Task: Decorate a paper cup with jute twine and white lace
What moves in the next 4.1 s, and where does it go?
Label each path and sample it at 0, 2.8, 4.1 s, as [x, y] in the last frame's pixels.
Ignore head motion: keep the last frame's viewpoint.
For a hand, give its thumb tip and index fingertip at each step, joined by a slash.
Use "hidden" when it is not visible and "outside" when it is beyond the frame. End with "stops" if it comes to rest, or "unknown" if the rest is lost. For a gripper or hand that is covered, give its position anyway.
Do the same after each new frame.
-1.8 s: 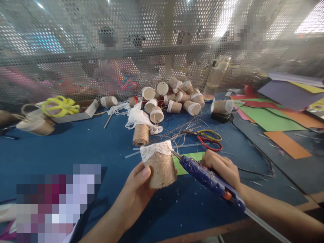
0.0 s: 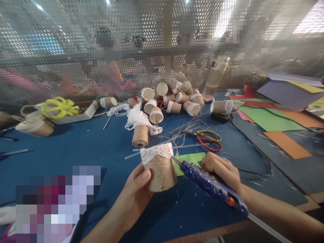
blue hot glue gun: [212, 185] hidden [210, 165]
left hand: [151, 169]/[162, 155] [154, 166]/[162, 157] [175, 182]/[163, 158]

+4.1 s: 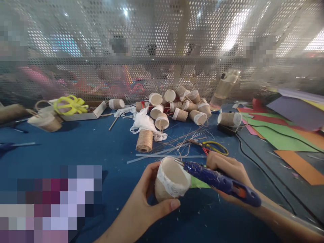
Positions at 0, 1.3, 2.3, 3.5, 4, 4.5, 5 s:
jute-wrapped paper cup with white lace: [171, 181] [176, 185] [175, 185] [178, 195] [175, 190] [172, 186] [171, 187]
blue hot glue gun: [219, 182] [216, 187] [222, 183] [220, 175] [216, 169] [218, 166] [216, 171]
left hand: [182, 198]/[168, 168] [186, 205]/[170, 170] [185, 207]/[168, 170] [181, 230]/[179, 173] [180, 218]/[175, 171] [169, 208]/[176, 172] [165, 203]/[173, 173]

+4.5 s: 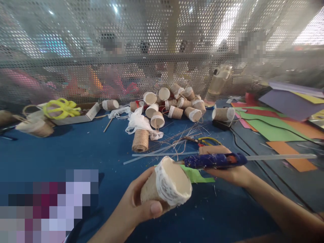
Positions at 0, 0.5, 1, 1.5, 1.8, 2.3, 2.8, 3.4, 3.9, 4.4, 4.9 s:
jute-wrapped paper cup with white lace: [167, 184] [166, 185] [164, 183] [164, 183] [162, 177] [163, 174] [165, 185] [166, 185] [164, 182] [167, 186] [167, 187]
blue hot glue gun: [212, 161] [211, 166] [214, 163] [213, 164] [214, 166] [217, 167] [213, 174] [213, 173] [212, 173] [213, 168] [215, 170]
left hand: [162, 206]/[170, 170] [159, 201]/[168, 171] [158, 192]/[163, 164] [151, 184]/[165, 170] [149, 168]/[165, 166] [151, 179]/[166, 172] [150, 171]/[173, 171] [149, 174]/[171, 171] [148, 172]/[171, 170] [145, 179]/[168, 169] [149, 181]/[168, 168]
right hand: [200, 167]/[212, 170] [203, 171]/[214, 171] [203, 169]/[214, 170] [203, 169]/[214, 170] [203, 171]/[214, 172] [202, 167]/[215, 171] [202, 174]/[217, 173] [200, 170]/[217, 172] stops

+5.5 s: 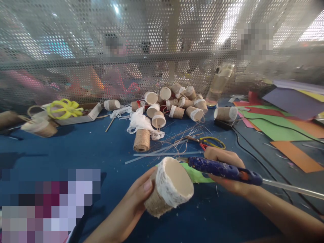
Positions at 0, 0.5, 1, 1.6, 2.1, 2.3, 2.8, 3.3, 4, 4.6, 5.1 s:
blue hot glue gun: [221, 169] [219, 176] [217, 179] [218, 174] [217, 178] [215, 177] [217, 178] [220, 178] [221, 180] [218, 177] [216, 176]
left hand: [147, 182]/[167, 168] [149, 182]/[169, 175] [152, 180]/[172, 172] [152, 182]/[172, 176] [153, 184]/[171, 173] [151, 183]/[172, 172] [152, 181]/[172, 181] [153, 180]/[166, 187] [152, 177]/[167, 185] [150, 175]/[164, 185] [148, 173]/[165, 175]
right hand: [204, 169]/[216, 173] [207, 178]/[219, 175] [207, 174]/[222, 175] [207, 172]/[218, 175] [208, 178]/[217, 177] [206, 177]/[215, 176] [208, 179]/[216, 177] stops

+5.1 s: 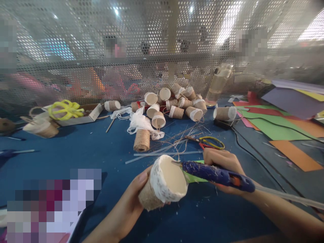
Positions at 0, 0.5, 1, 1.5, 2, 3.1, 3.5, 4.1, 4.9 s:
jute-wrapped paper cup with white lace: [164, 183] [163, 183] [164, 185] [164, 190] [167, 191] stops
blue hot glue gun: [214, 175] [217, 174] [217, 178] [216, 177] [216, 184] [218, 186] stops
left hand: [148, 172]/[164, 174] [145, 172]/[159, 182] [149, 172]/[157, 179] [151, 174]/[167, 176] [153, 170]/[179, 177] [155, 171]/[175, 184] [155, 173]/[175, 194] [154, 171]/[172, 194] [154, 172]/[174, 191]
right hand: [208, 177]/[217, 174] [209, 175]/[218, 173] [208, 178]/[216, 175] [214, 180]/[216, 176] [201, 165]/[217, 178] [203, 167]/[214, 180] stops

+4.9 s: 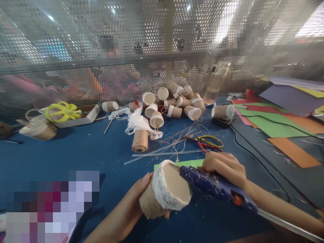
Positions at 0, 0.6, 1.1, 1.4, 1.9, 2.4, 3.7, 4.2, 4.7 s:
jute-wrapped paper cup with white lace: [166, 190] [166, 190] [164, 184] [164, 185] [164, 185] [165, 186] [165, 185] [163, 183] [163, 184]
blue hot glue gun: [215, 187] [212, 186] [203, 183] [212, 190] [209, 185] [207, 183] [208, 184] [212, 182] [211, 180]
left hand: [151, 173]/[171, 192] [152, 172]/[175, 192] [153, 175]/[171, 168] [154, 173]/[171, 175] [151, 174]/[165, 173] [152, 174]/[166, 170] [154, 173]/[165, 179] [152, 171]/[163, 177] [150, 171]/[164, 174]

